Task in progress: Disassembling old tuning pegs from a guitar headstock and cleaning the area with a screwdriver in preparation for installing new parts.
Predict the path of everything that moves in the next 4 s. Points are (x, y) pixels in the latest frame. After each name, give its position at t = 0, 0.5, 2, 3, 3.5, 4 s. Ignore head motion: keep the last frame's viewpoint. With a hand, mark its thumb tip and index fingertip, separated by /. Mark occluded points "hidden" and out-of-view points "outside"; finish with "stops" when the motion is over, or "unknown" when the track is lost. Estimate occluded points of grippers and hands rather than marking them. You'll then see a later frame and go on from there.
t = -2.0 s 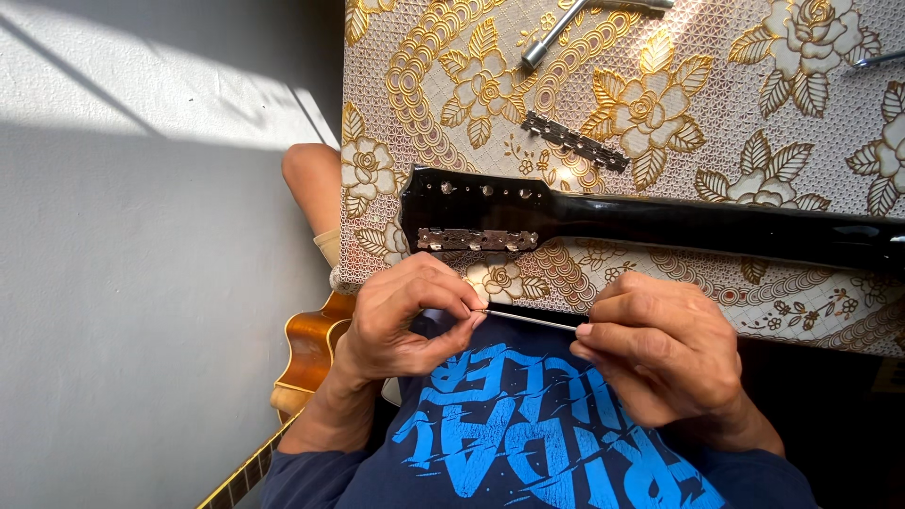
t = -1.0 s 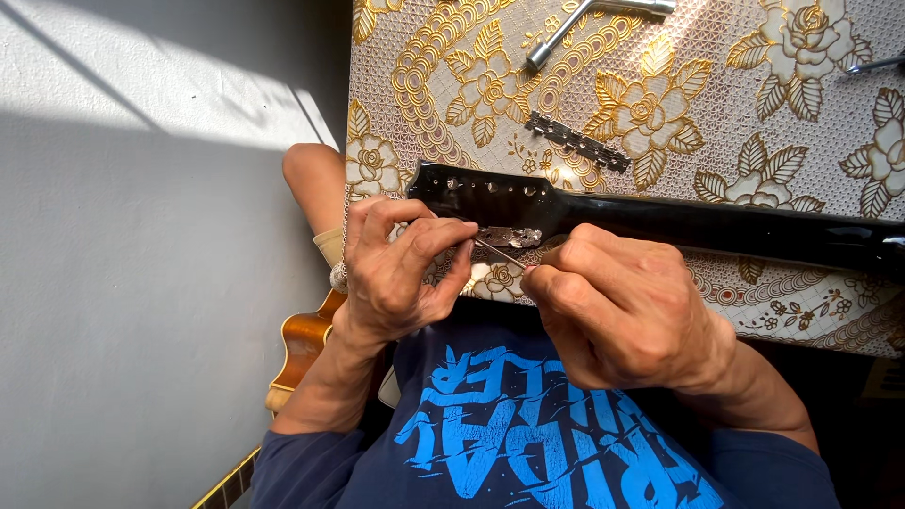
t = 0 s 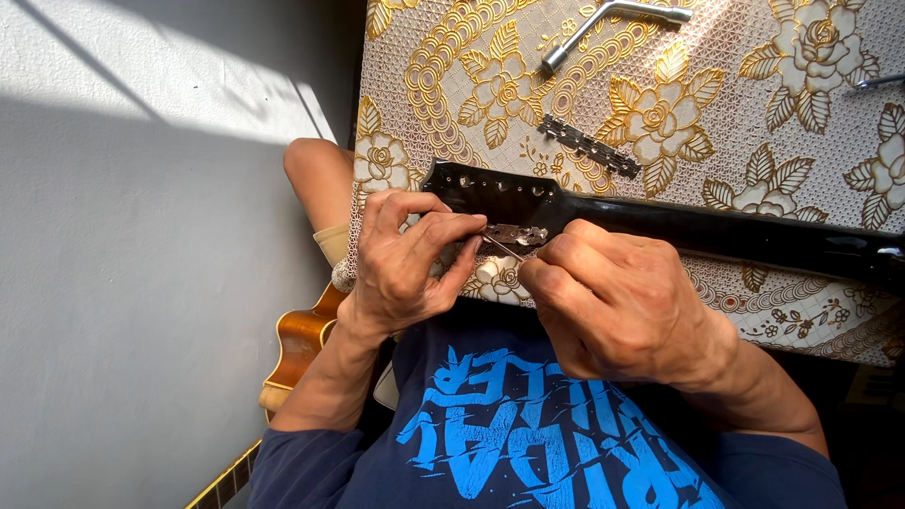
small screwdriver with red and clear handle: (518, 257) (499, 251) (506, 256) (522, 257) (512, 257) (518, 252)
right hand: (541, 274)/(525, 271) (532, 280)/(524, 281) (523, 273)/(562, 277) (534, 281)/(571, 272) (525, 289)/(560, 280) (522, 289)/(569, 270)

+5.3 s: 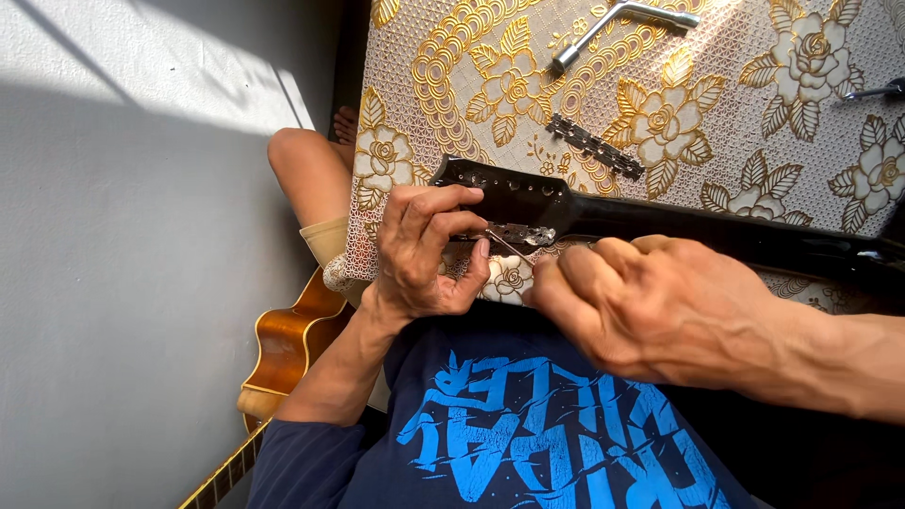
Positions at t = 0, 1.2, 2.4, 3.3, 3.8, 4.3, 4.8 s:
small screwdriver with red and clear handle: (529, 262) (539, 252) (533, 249) (526, 250) (521, 243) stops
left hand: (482, 239)/(477, 223) (488, 237)/(447, 158) (490, 237)/(459, 170) (486, 239)/(456, 173) (528, 337)/(519, 327) (605, 324)/(600, 276) (589, 322)/(578, 294)
right hand: (564, 282)/(565, 276) (563, 275)/(579, 274) (577, 277)/(569, 271) (569, 273)/(552, 265) (586, 277)/(579, 275) (579, 262)/(578, 272) (554, 251)/(558, 268)

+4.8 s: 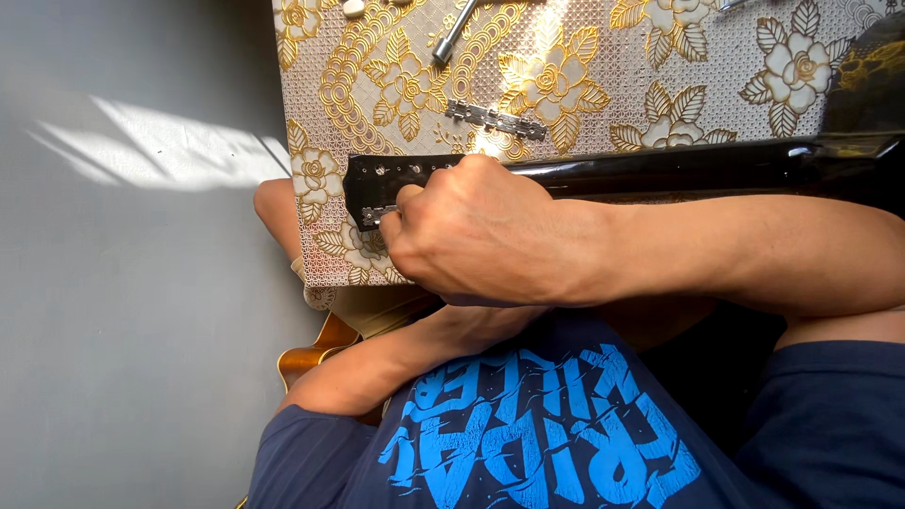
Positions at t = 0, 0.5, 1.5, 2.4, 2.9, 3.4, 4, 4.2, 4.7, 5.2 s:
small screwdriver with red and clear handle: (389, 223) (384, 224) (404, 230) (404, 201) (413, 200) (405, 213) (418, 198) (408, 209) (427, 200) (420, 203)
left hand: (546, 299)/(524, 273) (403, 259)/(387, 270) (346, 226)/(339, 189) (392, 208)/(380, 176) stops
right hand: (422, 224)/(433, 238) (410, 238)/(432, 251) (449, 247)/(450, 241) (441, 185)/(432, 194) (435, 202)/(445, 215) (428, 227)/(426, 209) (457, 195)/(434, 184) (434, 220)/(419, 202) (438, 210)/(437, 198) (430, 217)/(450, 213)

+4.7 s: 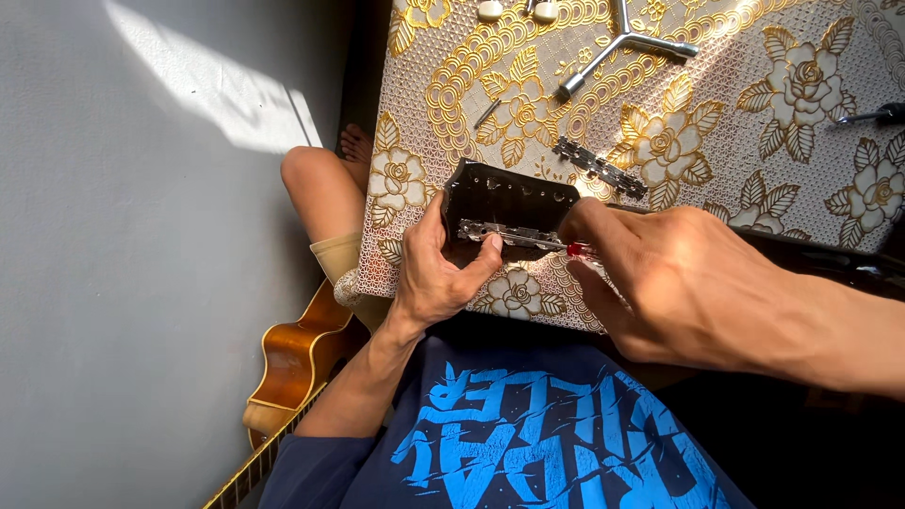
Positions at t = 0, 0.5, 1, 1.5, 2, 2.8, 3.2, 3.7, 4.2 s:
small screwdriver with red and clear handle: (566, 249) (553, 248) (532, 243) (529, 246) (536, 248) (535, 248) (567, 257) (534, 247) (538, 243)
right hand: (576, 262)/(580, 250) (563, 267)/(586, 268) (575, 271)/(547, 242) (564, 264)/(567, 273) (568, 265)/(569, 264) (595, 266)/(560, 253) (567, 268)/(568, 254) (569, 259)/(566, 263) (603, 268)/(567, 252)

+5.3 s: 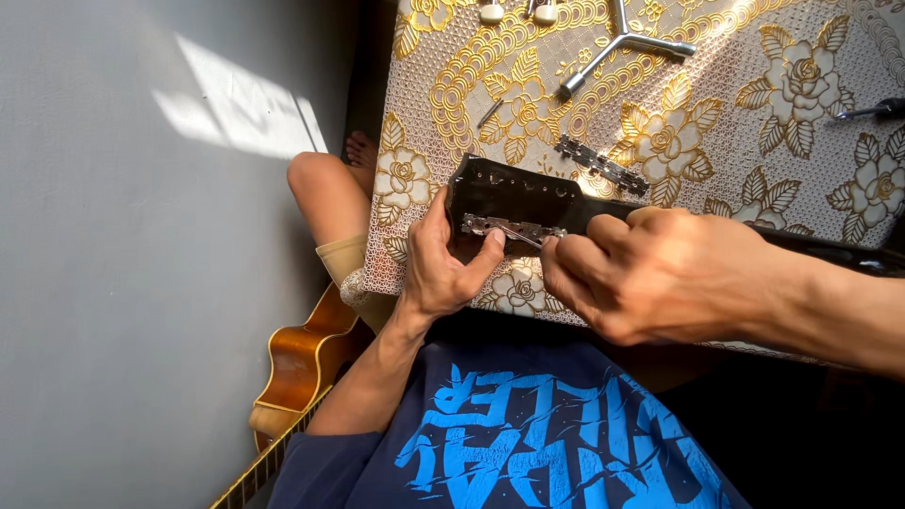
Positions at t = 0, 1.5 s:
small screwdriver with red and clear handle: (539, 246) (704, 182)
right hand: (573, 263)/(566, 256) (716, 202)/(717, 187)

